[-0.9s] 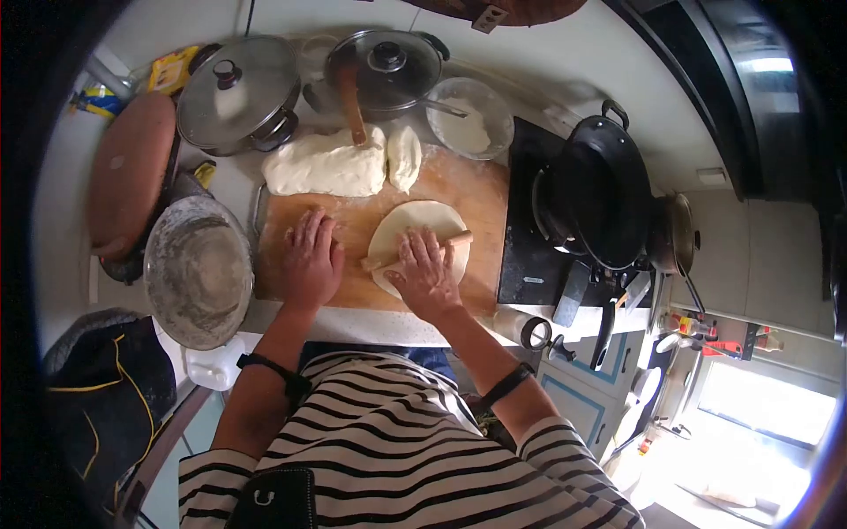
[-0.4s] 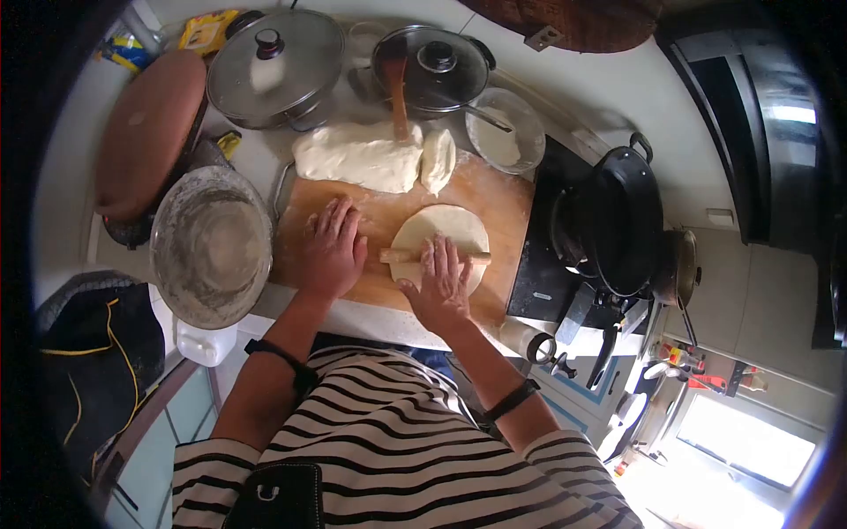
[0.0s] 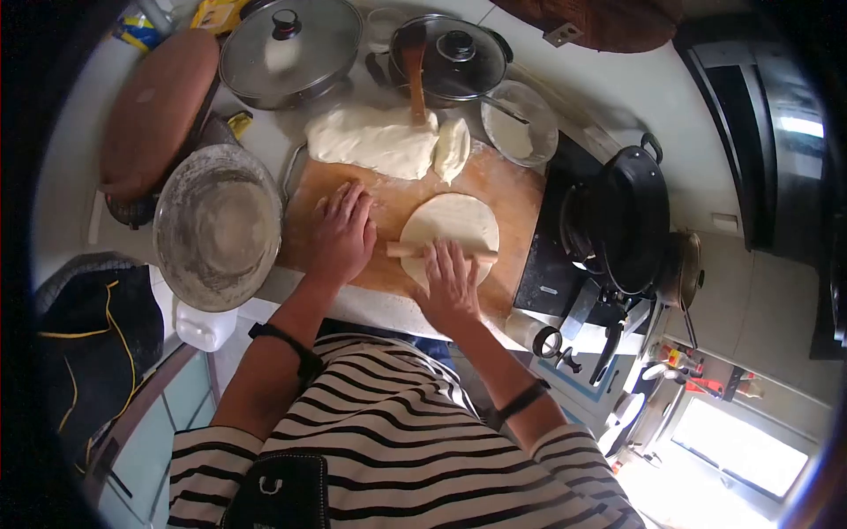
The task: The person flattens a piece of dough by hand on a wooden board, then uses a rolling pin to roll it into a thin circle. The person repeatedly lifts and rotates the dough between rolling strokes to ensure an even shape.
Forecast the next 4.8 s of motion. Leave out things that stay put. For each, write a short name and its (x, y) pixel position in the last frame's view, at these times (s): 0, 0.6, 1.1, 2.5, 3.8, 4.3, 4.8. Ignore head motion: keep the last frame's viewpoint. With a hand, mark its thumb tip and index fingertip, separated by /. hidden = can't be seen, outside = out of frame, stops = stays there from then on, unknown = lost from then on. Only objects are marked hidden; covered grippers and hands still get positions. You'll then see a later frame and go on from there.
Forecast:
wooden rolling pin: (442, 253) (440, 258) (441, 258) (462, 218) (372, 220) (372, 196) (372, 196)
left hand: (369, 223)/(367, 197) (369, 224)/(368, 198) (369, 224)/(368, 197) (371, 223)/(370, 197) (337, 251)/(330, 220) (337, 198)/(341, 177) (435, 220)/(443, 200)
right hand: (409, 279)/(431, 238) (406, 290)/(427, 247) (406, 287)/(430, 245) (432, 239)/(451, 206) (337, 236)/(327, 205) (493, 236)/(513, 220) (490, 231)/(498, 225)

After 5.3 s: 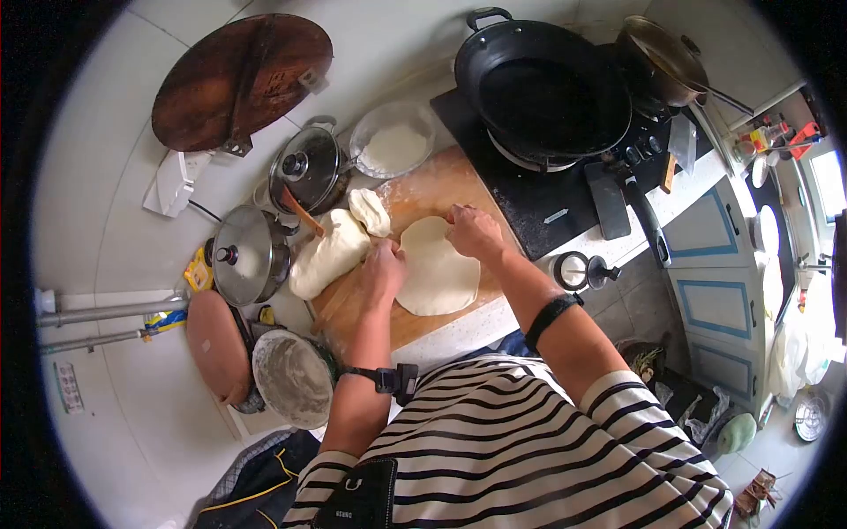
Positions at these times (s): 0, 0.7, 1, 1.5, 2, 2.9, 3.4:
flat round dough sheet: (437, 266) (437, 277) (441, 285) (455, 298) (436, 257) (442, 264) (452, 263)
left hand: (400, 250)/(394, 250) (405, 271)/(391, 264) (413, 291)/(408, 283) (413, 298)/(417, 285) (419, 337)/(418, 327) (413, 279)/(406, 280) (399, 273)/(393, 273)
right hand: (454, 230)/(452, 216) (416, 252)/(412, 241) (438, 263)/(433, 252) (470, 273)/(465, 251) (477, 314)/(472, 296) (457, 247)/(467, 234) (485, 254)/(495, 244)

